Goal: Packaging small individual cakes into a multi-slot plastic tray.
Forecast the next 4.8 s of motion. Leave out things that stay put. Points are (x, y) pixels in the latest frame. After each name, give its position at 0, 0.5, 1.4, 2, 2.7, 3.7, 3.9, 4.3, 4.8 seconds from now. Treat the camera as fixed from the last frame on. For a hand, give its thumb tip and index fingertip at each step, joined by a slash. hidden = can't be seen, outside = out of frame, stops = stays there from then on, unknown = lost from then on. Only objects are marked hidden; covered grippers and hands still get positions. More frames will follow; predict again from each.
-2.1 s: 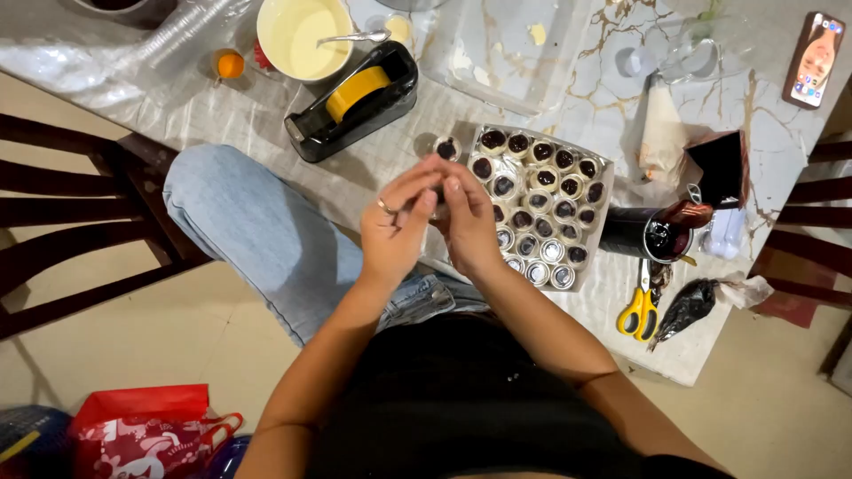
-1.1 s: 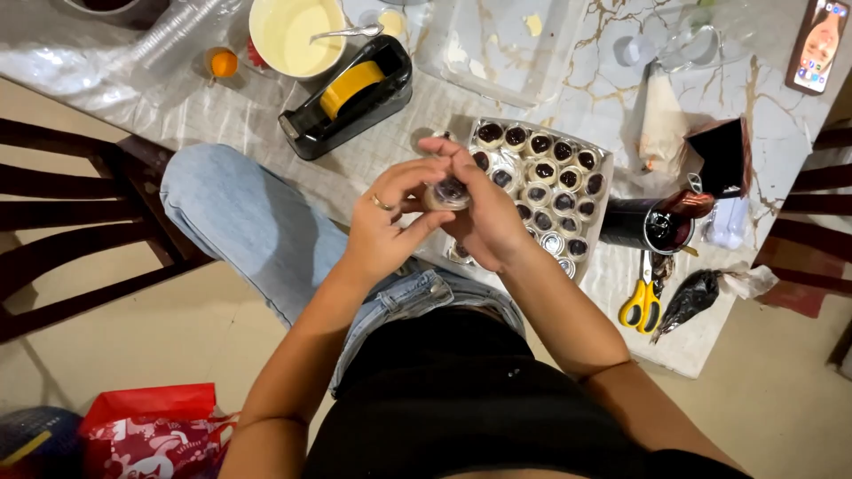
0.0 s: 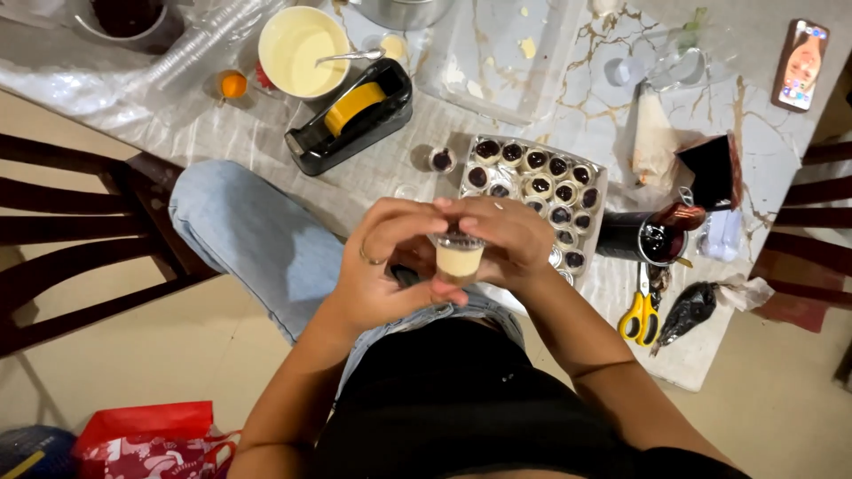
small cake cup with dark topping: (458, 255) (466, 278) (381, 254) (424, 294) (525, 181) (508, 193) (505, 194) (506, 191) (503, 187)
left hand: (458, 295)/(439, 227) (474, 324)/(465, 256) (384, 232)/(360, 208) (359, 226)/(373, 189) (509, 239)/(510, 191) (496, 247)/(498, 194) (494, 240)/(494, 192) (392, 194)/(388, 154) (496, 232)/(495, 190)
right hand: (437, 282)/(465, 216) (446, 296)/(478, 236) (385, 277)/(382, 236) (428, 315)/(416, 286) (527, 191)/(530, 162) (516, 210)/(508, 177) (516, 199)/(510, 178) (517, 198)/(513, 183) (513, 196)/(514, 185)

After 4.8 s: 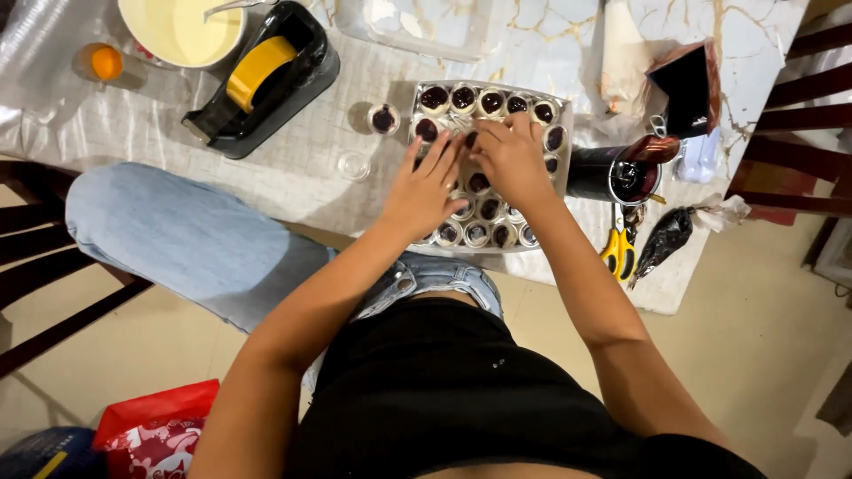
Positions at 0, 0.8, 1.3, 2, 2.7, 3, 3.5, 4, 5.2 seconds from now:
small cake cup with dark topping: (473, 140) (474, 158) stops
left hand: (465, 202)/(458, 154) (469, 208)/(463, 149) (474, 212)/(476, 155) (499, 214)/(502, 159) (247, 193)/(327, 133) (216, 243)/(302, 198) (263, 283)/(280, 233) (237, 245)/(223, 200) (319, 237)/(311, 202)
right hand: (479, 159)/(478, 147) (513, 157)/(509, 142) (517, 176)/(518, 168) (498, 197)/(506, 190) (416, 207)/(409, 156) (286, 287)/(257, 213) (310, 270)/(286, 284) (367, 325)/(350, 308) (326, 198)/(332, 145)

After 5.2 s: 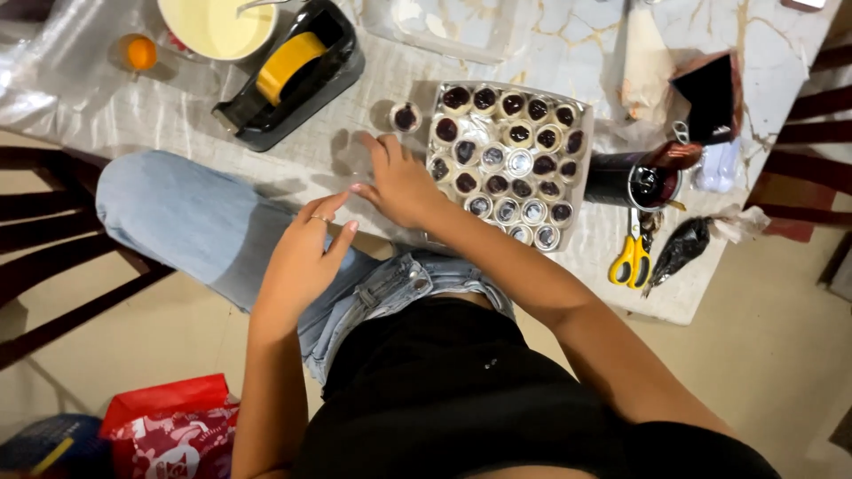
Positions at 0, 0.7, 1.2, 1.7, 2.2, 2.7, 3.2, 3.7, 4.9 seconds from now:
small cake cup with dark topping: (519, 134) (519, 134) hidden hidden hidden (552, 144) (550, 161) (544, 167) (523, 149)
small clear plastic lid: (366, 160) (560, 186) (555, 192) (552, 188) (550, 190) (558, 169) (543, 165) (540, 171) (520, 149)
left hand: (357, 224)/(350, 189) (508, 123)/(514, 116) (520, 124)/(537, 113) (539, 124)/(546, 123) (539, 125)/(546, 124) (567, 159)/(590, 121) (570, 176)/(595, 132) (558, 173)/(550, 126) (531, 137)/(529, 139)
right hand: (358, 188)/(368, 136) (572, 180)/(579, 176) (584, 192)/(590, 193) (582, 188)/(589, 188) (583, 189)/(587, 188) (590, 163)/(595, 156) (585, 157)/(579, 137) (577, 167)/(570, 141) (560, 130)/(546, 138)

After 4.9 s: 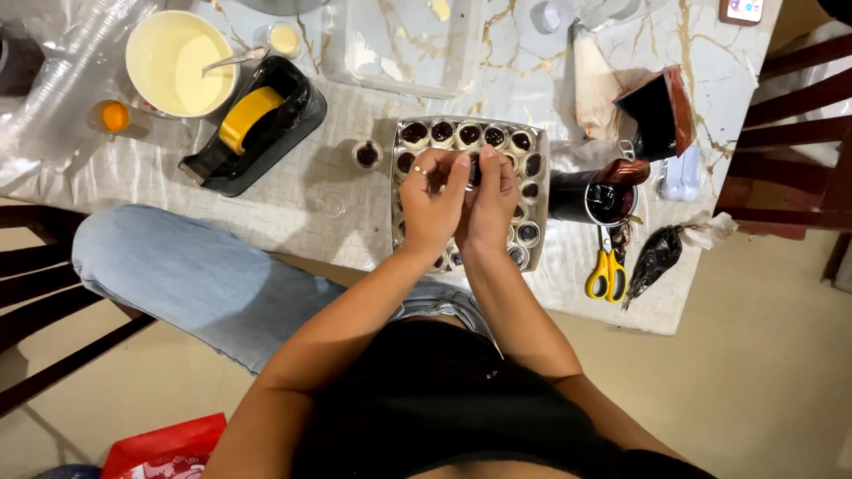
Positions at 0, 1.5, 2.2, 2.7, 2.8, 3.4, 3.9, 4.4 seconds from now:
small cake cup with dark topping: (473, 170) (462, 180) (436, 167) (422, 178) (413, 173) (379, 195) (383, 212) (401, 233)
small clear plastic lid: (473, 170) (462, 177) (436, 166) (422, 176) (413, 171) (374, 182) (379, 200) hidden
left hand: (463, 161)/(462, 162) (453, 163)/(472, 160) (420, 143)/(422, 144) (408, 149)/(403, 143) (397, 145)/(395, 139) (344, 137)/(370, 169) (339, 139)/(367, 196) (366, 142)/(380, 211)
right hand: (491, 151)/(480, 159) (477, 154)/(467, 164) (456, 162)/(440, 137) (440, 179)/(433, 150) (434, 189)/(433, 150) (399, 226)/(390, 184) (400, 236)/(400, 207) (420, 256)/(396, 229)

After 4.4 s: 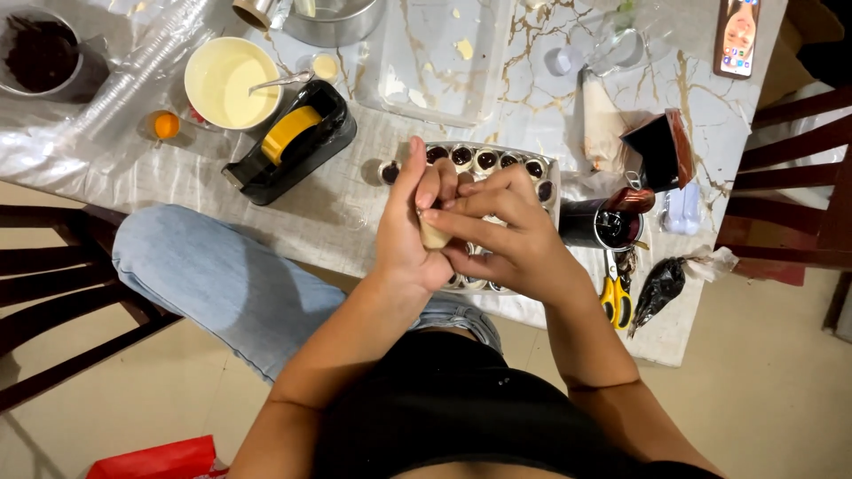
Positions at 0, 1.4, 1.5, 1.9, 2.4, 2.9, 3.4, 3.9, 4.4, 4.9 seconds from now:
small cake cup with dark topping: (433, 228) (463, 214) (453, 212) (446, 221) (489, 168) (505, 181) (487, 176) hidden hidden hidden
small clear plastic lid: hidden (463, 214) (453, 211) (446, 221) (497, 168) (505, 179) (487, 175) hidden hidden hidden
left hand: (409, 145)/(414, 208) (440, 167)/(462, 156) (438, 171)/(456, 160) (422, 181)/(452, 182) (414, 167)/(435, 162) (355, 192)/(372, 188) (360, 193)/(378, 191) (272, 226)/(277, 218) (91, 271)/(66, 255) (121, 192)/(69, 165)
right hand: (447, 252)/(432, 220) (460, 248)/(481, 245) (469, 250)/(502, 223) (452, 254)/(435, 197) (484, 202)/(483, 160) (489, 192)/(505, 168) (481, 192)/(499, 175) (452, 189)/(460, 195) (235, 120)/(200, 104) (220, 49)/(198, 3)

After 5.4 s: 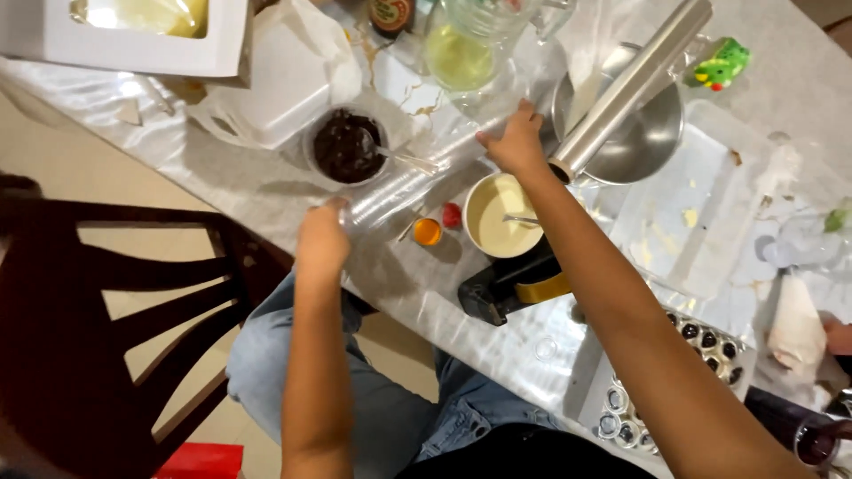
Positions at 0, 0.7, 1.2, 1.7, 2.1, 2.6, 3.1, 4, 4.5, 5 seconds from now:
clear plastic bag of lids: hidden outside outside outside outside outside outside (591, 256) (585, 454) outside
left hand: (336, 229)/(344, 199) (359, 262)/(338, 209) (360, 227)/(322, 188) (361, 231)/(326, 201) (365, 232)/(336, 199) (367, 235)/(328, 191) (390, 256)/(359, 220) (356, 338)/(322, 315) outside/(543, 450) outside
right hand: (479, 136)/(526, 99) (448, 101)/(429, 68) outside outside outside outside unknown

